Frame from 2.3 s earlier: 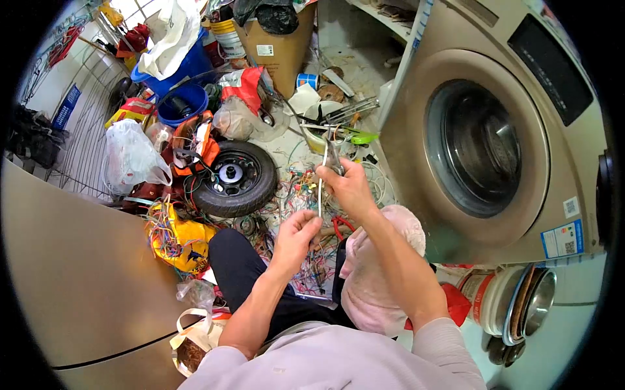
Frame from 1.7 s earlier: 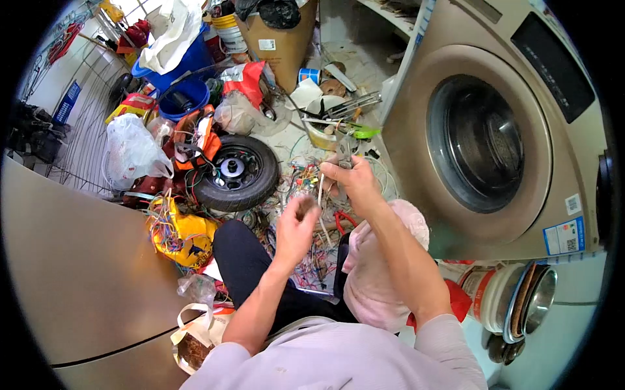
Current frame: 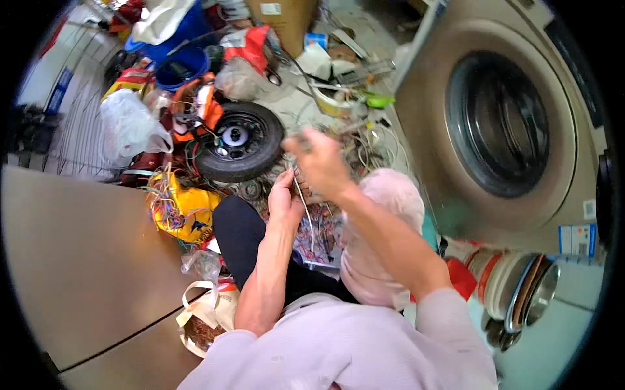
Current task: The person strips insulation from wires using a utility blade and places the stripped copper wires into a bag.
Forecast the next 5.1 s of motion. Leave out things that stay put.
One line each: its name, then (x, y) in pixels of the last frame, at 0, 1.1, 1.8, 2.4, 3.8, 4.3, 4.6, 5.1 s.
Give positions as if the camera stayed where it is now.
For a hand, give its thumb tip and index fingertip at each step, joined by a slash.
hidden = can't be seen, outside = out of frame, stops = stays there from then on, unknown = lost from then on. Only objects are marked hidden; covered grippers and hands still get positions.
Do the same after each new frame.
metal utility knife: (304, 142) (288, 188) (375, 248) (344, 208) (332, 222) (339, 258) (398, 254) (342, 235)
white cable sheath: (304, 203) (286, 179) (228, 209) (313, 225) (301, 229) (235, 217) (150, 209) hidden
thin blue wire: hidden hidden (328, 234) hidden hidden hidden (345, 337) (310, 303)
thin brown copper wire: hidden hidden hidden hidden hidden (282, 248) (295, 246) (318, 243)
left hand: (287, 166)/(288, 167) (271, 152)/(273, 153) (223, 175)/(226, 180) (318, 229)/(318, 236) (297, 237)/(299, 230) (190, 186)/(195, 186) (123, 200)/(127, 199) (323, 280)/(332, 276)
right hand: (290, 145)/(293, 143) (287, 193)/(296, 191) (356, 248)/(362, 250) (323, 214)/(321, 216) (312, 227)/(318, 226) (319, 264)/(324, 268) (369, 255)/(370, 259) (319, 230)/(320, 231)

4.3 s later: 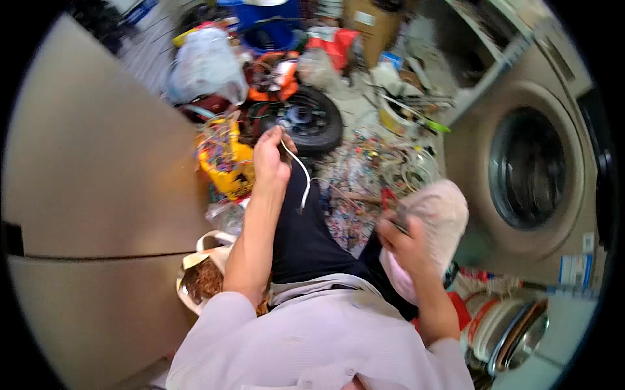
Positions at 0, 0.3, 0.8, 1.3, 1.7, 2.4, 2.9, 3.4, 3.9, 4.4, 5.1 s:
metal utility knife: (399, 223) (449, 227) (409, 202) (397, 220) (410, 223) (423, 218) (488, 173) (434, 194) (427, 205) (436, 205) (438, 206)
white cable sheath: (304, 171) (207, 142) hidden hidden hidden hidden hidden hidden hidden hidden hidden
thin blue wire: hidden (382, 304) (362, 259) (340, 214) (371, 216) (364, 211) (388, 186) (387, 184) (398, 183) (393, 198) (413, 188)
thin brown copper wire: (352, 202) (365, 203) (387, 204) (384, 204) (392, 221) (397, 229) (433, 191) (419, 188) (429, 188) (441, 191) (457, 190)
left hand: (274, 127)/(277, 129) (184, 123)/(187, 124) (374, 244)/(379, 247) (378, 200)/(388, 205) (389, 226)/(390, 241) (390, 238)/(389, 247) (404, 209)/(401, 221) (406, 200)/(399, 213) (413, 203)/(404, 211) (407, 217)/(402, 224) (422, 209)/(414, 213)
right hand: (381, 224)/(383, 230) (426, 224)/(425, 230) (393, 191)/(390, 196) (384, 213)/(386, 214) (396, 221)/(388, 218) (415, 206)/(409, 209) (477, 161)/(473, 162) (434, 199)/(439, 188) (423, 212)/(428, 199) (434, 211)/(438, 200) (436, 214)/(440, 203)

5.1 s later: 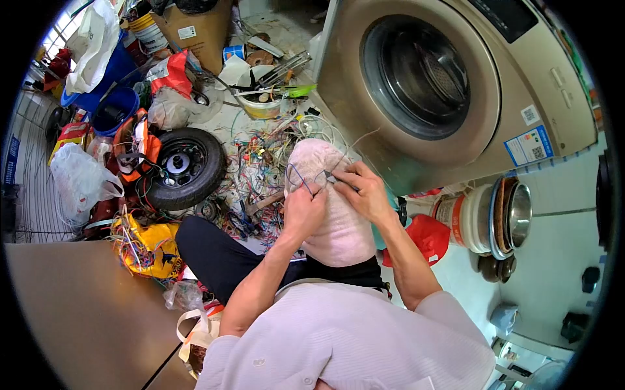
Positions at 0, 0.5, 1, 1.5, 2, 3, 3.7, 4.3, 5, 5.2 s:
metal utility knife: (336, 178) (336, 176) (332, 180) (348, 180) (332, 189) (331, 190) (331, 192) (331, 189) (345, 205) (340, 205)
thin blue wire: (301, 178) (284, 210) (255, 251) (284, 194) (292, 189) (290, 193) (274, 235) (263, 265) (293, 231) (298, 225)
thin brown copper wire: (347, 149) (326, 179) (313, 203) (322, 176) (330, 167) (333, 165) (323, 190) (312, 222) (319, 201) (314, 191)
left hand: (322, 191)/(318, 197) (310, 218)/(309, 224) (288, 256)/(288, 266) (316, 208)/(317, 222) (323, 198)/(321, 210) (321, 200)/(318, 210) (306, 239)/(303, 249) (293, 266)/(293, 277) (324, 224)/(327, 236) (327, 227)/(334, 236)
right hand: (339, 187)/(336, 174) (338, 183)/(337, 171) (334, 188)/(333, 176) (348, 188)/(345, 174) (335, 195)/(332, 183) (333, 196)/(330, 184) (333, 198)/(331, 185) (337, 197)/(333, 183) (331, 209)/(332, 213) (325, 215)/(326, 213)

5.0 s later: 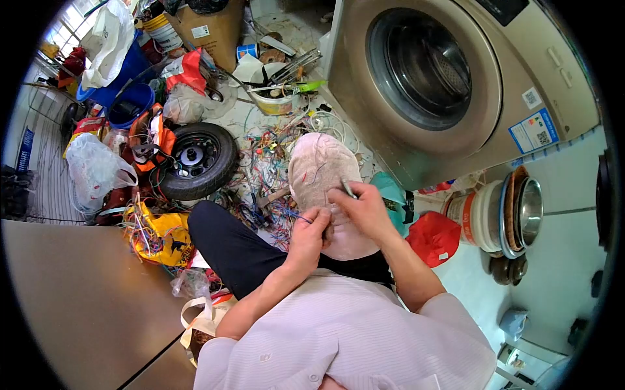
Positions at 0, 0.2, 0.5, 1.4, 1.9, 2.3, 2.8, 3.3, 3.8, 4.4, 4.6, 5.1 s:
metal utility knife: (349, 190) (344, 190) (350, 195) (343, 182) (339, 183) (338, 186) (340, 184) (341, 183) (344, 181) (364, 190) (367, 193) (359, 189)
thin blue wire: (297, 214) (302, 208) (243, 243) (338, 175) (346, 190) (341, 200) (345, 203) (342, 214) (325, 238) (338, 226) (302, 230) (335, 201)
thin brown copper wire: (323, 185) (318, 175) (318, 180) (323, 158) (331, 160) (331, 170) (335, 170) (332, 185) (323, 205) (341, 204) (343, 204) (330, 180)
left hand: (327, 208)/(331, 220) (330, 211)/(337, 220) (292, 193)/(293, 183) (324, 191)/(326, 201) (326, 196)/(323, 198) (322, 206)/(321, 206) (322, 207)/(319, 205) (320, 218)/(321, 215) (306, 243)/(305, 245) (331, 227)/(337, 238) (325, 218)/(331, 229) (321, 206)/(329, 214)
right hand: (335, 193)/(336, 198) (329, 199)/(330, 197) (342, 202)/(343, 195) (347, 191)/(347, 174) (344, 191)/(340, 177) (341, 195)/(339, 180) (347, 191)/(342, 175) (344, 191)/(342, 176) (348, 189)/(345, 175) (344, 198)/(342, 198) (347, 193)/(350, 198) (340, 196)/(340, 198)

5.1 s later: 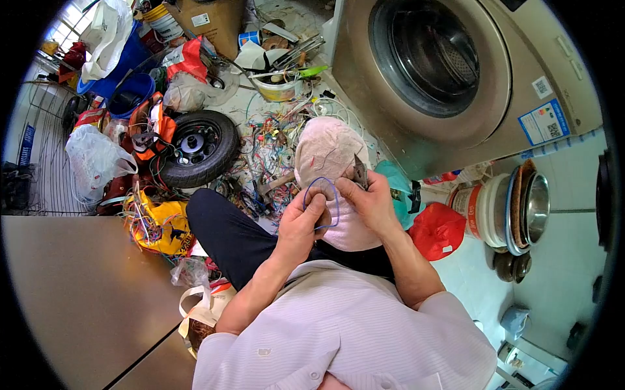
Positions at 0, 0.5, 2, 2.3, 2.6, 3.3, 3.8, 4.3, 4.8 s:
metal utility knife: (359, 175) (355, 184) (341, 180) (351, 171) (392, 157) (462, 158) (433, 136) (339, 155) (309, 166)
thin blue wire: (333, 188) (335, 204) (318, 177) (286, 177) (238, 147) (363, 197) (344, 200) stops
thin brown copper wire: (328, 166) (329, 187) (314, 192) (315, 189) (353, 169) (422, 155) (372, 152) (309, 176) (278, 188)
left hand: (318, 193)/(326, 202) (317, 200)/(325, 201) (301, 197)/(313, 198) (265, 185)/(277, 185) (229, 171)/(242, 175) (339, 218)/(331, 199) (331, 182)/(328, 158) (300, 192)/(307, 188) (277, 204)/(274, 192)
right hand: (339, 182)/(340, 185) (334, 194)/(334, 187) (322, 187)/(318, 189) (327, 180)/(326, 182) (370, 159)/(371, 165) (440, 149)/(436, 149) (409, 132)/(402, 137) (313, 158)/(312, 165) (285, 181)/(288, 187)

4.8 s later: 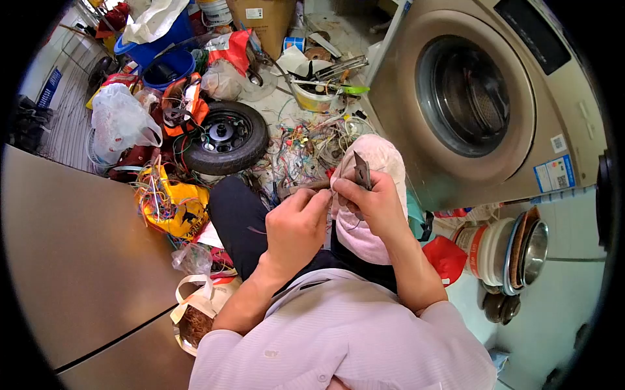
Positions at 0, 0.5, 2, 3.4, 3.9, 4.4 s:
metal utility knife: (362, 175) (347, 189) (349, 181) (434, 172) (421, 162) (394, 164)
thin brown copper wire: (330, 190) (320, 204) (315, 188) (404, 122) (373, 121) (319, 188)
left hand: (325, 204)/(326, 193) (317, 209)/(322, 209) (284, 176)/(288, 188) (359, 111)/(370, 126) (304, 125)/(312, 139) (262, 150)/(261, 165)
right hand: (337, 184)/(339, 191) (326, 195)/(326, 197) (332, 181)/(331, 182) (427, 153)/(423, 157) (427, 134)/(422, 137) (394, 137)/(396, 142)

